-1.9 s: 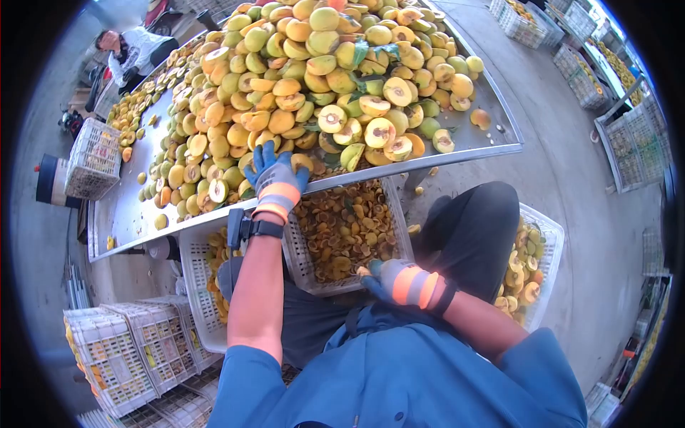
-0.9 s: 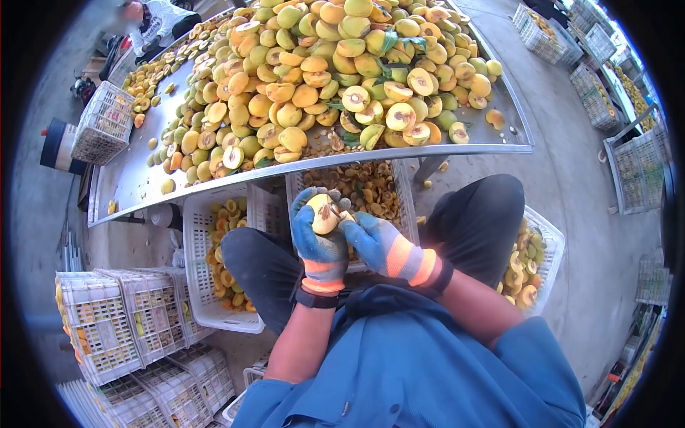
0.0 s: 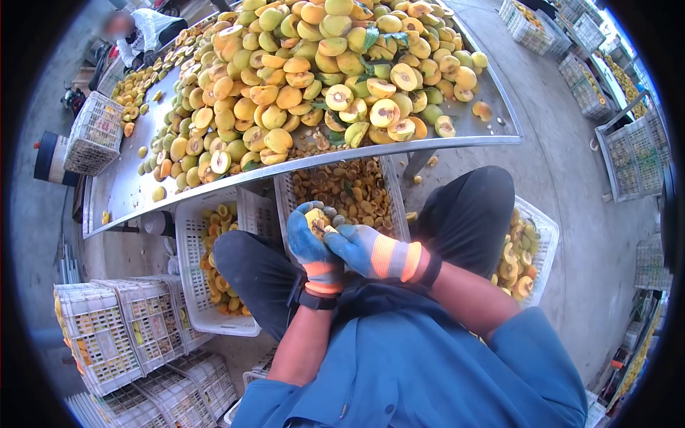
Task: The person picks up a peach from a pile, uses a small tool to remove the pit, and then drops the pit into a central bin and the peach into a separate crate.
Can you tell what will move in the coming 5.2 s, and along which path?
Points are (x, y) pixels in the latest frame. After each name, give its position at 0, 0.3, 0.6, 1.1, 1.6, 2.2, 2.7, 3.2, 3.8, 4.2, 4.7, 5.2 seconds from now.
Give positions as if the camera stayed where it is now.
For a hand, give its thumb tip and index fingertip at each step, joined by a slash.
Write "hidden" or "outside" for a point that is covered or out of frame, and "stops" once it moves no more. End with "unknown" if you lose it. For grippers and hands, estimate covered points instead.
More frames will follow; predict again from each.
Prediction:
small metal pitting tool: (327, 230) (329, 231) (331, 231) (332, 230) hidden hidden hidden (344, 233) (350, 234) (337, 198) (323, 213) (324, 223)
yellow peach half: (317, 223) (320, 224) (321, 222) (325, 221) (335, 227) (344, 231) (347, 233) (305, 227) hidden hidden hidden hidden
large yellow-orange peach half: (278, 140) (278, 140) (278, 140) (278, 140) (278, 140) (278, 140) (278, 140) (278, 140) (282, 139) (280, 157) (309, 212) (309, 225)
left hand: (303, 212)/(318, 206) (320, 216)/(322, 211) (322, 219)/(320, 214) (330, 217)/(326, 210) (325, 214)/(338, 214) (340, 220)/(349, 222) (330, 218)/(347, 218) (318, 223)/(301, 207) (290, 151)/(284, 123) (255, 145)/(268, 146) (314, 207)/(303, 193) (328, 218)/(309, 207)
right hand: (338, 256)/(324, 240) (342, 257)/(329, 241) (344, 252)/(329, 238) (340, 249)/(333, 241) (335, 237)/(348, 261) (346, 244)/(357, 263) (344, 247)/(359, 265) (351, 238)/(356, 260) (353, 244)/(360, 248) (343, 216)/(340, 216) (335, 236)/(322, 225) (329, 239)/(329, 231)

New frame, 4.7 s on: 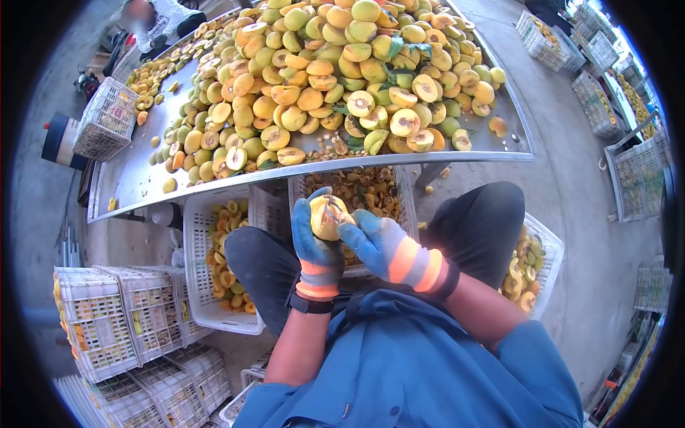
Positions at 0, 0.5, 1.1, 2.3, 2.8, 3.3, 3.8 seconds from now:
small metal pitting tool: (342, 218) (342, 228) (342, 240) (354, 245) (354, 251) (354, 257) (357, 261)
large yellow-orange peach half: (327, 216) (328, 229) (333, 234) (346, 237) (352, 239) (356, 240) (359, 244)
left hand: (334, 211)/(324, 197) (347, 223)/(329, 211) (326, 220)/(337, 218) (361, 230)/(355, 216) (335, 217)/(351, 224) (329, 219)/(355, 223) (329, 221)/(362, 228)
right hand: (353, 241)/(340, 230) (346, 244)/(346, 236) (342, 249)/(336, 254) (353, 244)/(361, 271) (351, 257)/(360, 280) (356, 255)/(365, 279) (358, 262)/(366, 283)

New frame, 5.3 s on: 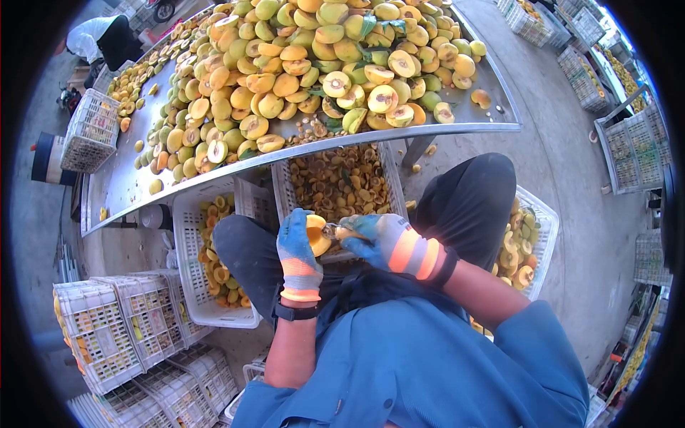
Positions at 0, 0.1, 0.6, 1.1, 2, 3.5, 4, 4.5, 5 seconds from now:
small metal pitting tool: (339, 231) (339, 231) (362, 197) (361, 205) (306, 183) (336, 232) (334, 231) (362, 221) (353, 157)
large yellow-orange peach half: (317, 234) (317, 234) (283, 235) hidden hidden hidden hidden hidden hidden
yellow peach half: (271, 142) (271, 142) (271, 142) (271, 142) (278, 185) (324, 209) (235, 219) hidden hidden
greenish-yellow peach half: (354, 120) (354, 120) (354, 120) (354, 120) (354, 120) (354, 120) (354, 120) (355, 117) (317, 149)
left hand: (307, 217)/(309, 215) (301, 213)/(310, 214) (280, 219)/(280, 219) (244, 153)/(232, 148) (262, 182)/(278, 169) (299, 184)/(328, 191) (240, 210)/(220, 197) (360, 122)/(344, 106) (310, 152)/(311, 129)
right hand: (348, 243)/(344, 226) (347, 242)/(344, 226) (367, 212)/(366, 193) (356, 218)/(364, 207) (314, 201)/(316, 193) (339, 223)/(348, 249) (339, 238)/(351, 242) (364, 230)/(372, 229) (357, 173)/(354, 180)

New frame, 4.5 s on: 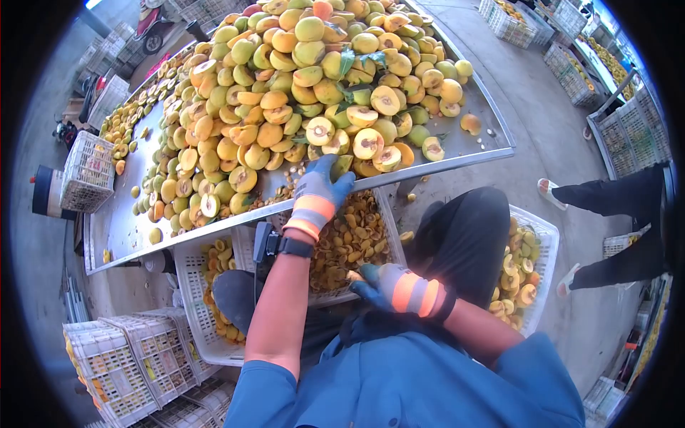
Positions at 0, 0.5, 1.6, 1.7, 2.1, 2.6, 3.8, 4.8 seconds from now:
small metal pitting tool: (354, 276) (337, 225) (325, 269) (326, 270) (322, 273) (322, 280) (329, 290) (349, 306)
greenish-yellow peach half: (340, 166) (302, 212) (310, 268) (310, 268) (307, 271) (307, 277) (319, 283) (340, 282)
left hand: (345, 174)/(328, 157) (294, 221)/(294, 195) (291, 265)/(301, 249) (292, 267)/(303, 252) (289, 271)/(299, 253) (287, 279)/(298, 260) (308, 274)/(319, 267) (320, 271)/(343, 267)
right hand: (356, 286)/(366, 282) (342, 241)/(341, 246) (332, 290)/(326, 279) (334, 294)/(327, 281) (331, 290)/(327, 284) (327, 296)/(330, 291) (328, 299)/(338, 314) (346, 296)/(358, 317)

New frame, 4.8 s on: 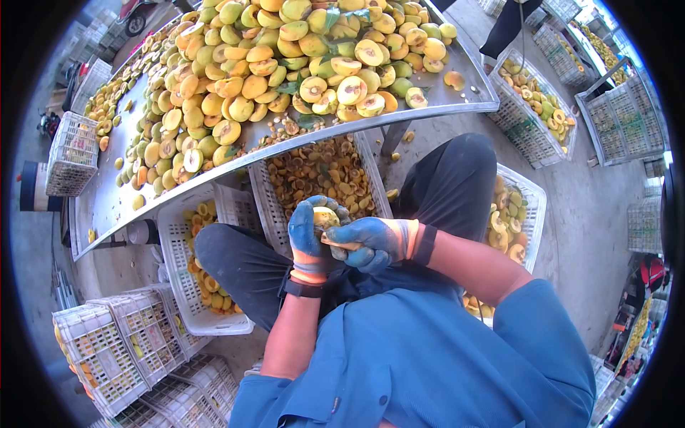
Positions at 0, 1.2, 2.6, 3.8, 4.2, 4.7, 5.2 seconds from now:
small metal pitting tool: (335, 242) (382, 160) (304, 203) (315, 222) (320, 224) (327, 227) (331, 242)
yellow peach half with reddish center: (351, 90) (357, 86) (292, 201) (303, 214) (309, 213) (319, 216) (324, 220)
left hand: (303, 205)/(327, 203) (369, 96)/(355, 70) (276, 195)/(290, 186) (294, 200)/(302, 201) (296, 201)/(305, 199) (327, 203)/(317, 198) (303, 197)/(328, 205)
right hand: (331, 231)/(345, 254) (383, 170)/(375, 178) (308, 218)/(307, 213) (323, 239)/(320, 243) (319, 238)/(332, 250) (326, 233)/(341, 247) (327, 236)/(340, 257)

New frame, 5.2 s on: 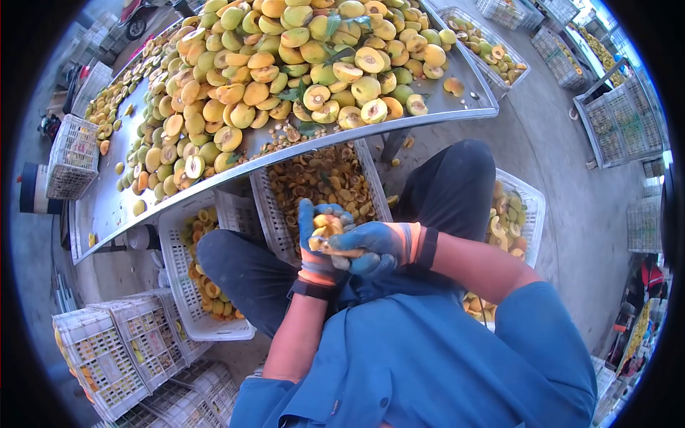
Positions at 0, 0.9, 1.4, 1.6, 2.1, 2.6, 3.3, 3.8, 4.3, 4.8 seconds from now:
small metal pitting tool: (334, 249) (337, 195) (360, 167) (366, 157) (321, 189) (318, 210) (319, 224) (323, 234) (331, 231) (320, 207)
yellow-green peach half: (325, 111) (325, 111) (313, 133) (307, 145) (287, 186) (298, 209) (309, 211) (316, 220) (276, 224) (186, 247)
left hand: (305, 205)/(330, 212) (304, 128)/(293, 127) (338, 117)/(324, 120) (337, 118)/(320, 110) (277, 181)/(286, 168) (280, 206)/(286, 189) (281, 200)/(307, 193) (291, 210)/(315, 206) (267, 216)/(263, 205) (203, 239)/(179, 227)
right hand: (330, 243)/(342, 265) (345, 206)/(347, 211) (367, 180)/(365, 185) (368, 175)/(364, 182) (326, 205)/(329, 207) (319, 220)/(319, 225) (321, 230)/(323, 243) (324, 235)/(337, 254) (333, 230)/(345, 254) (320, 225)/(323, 217)

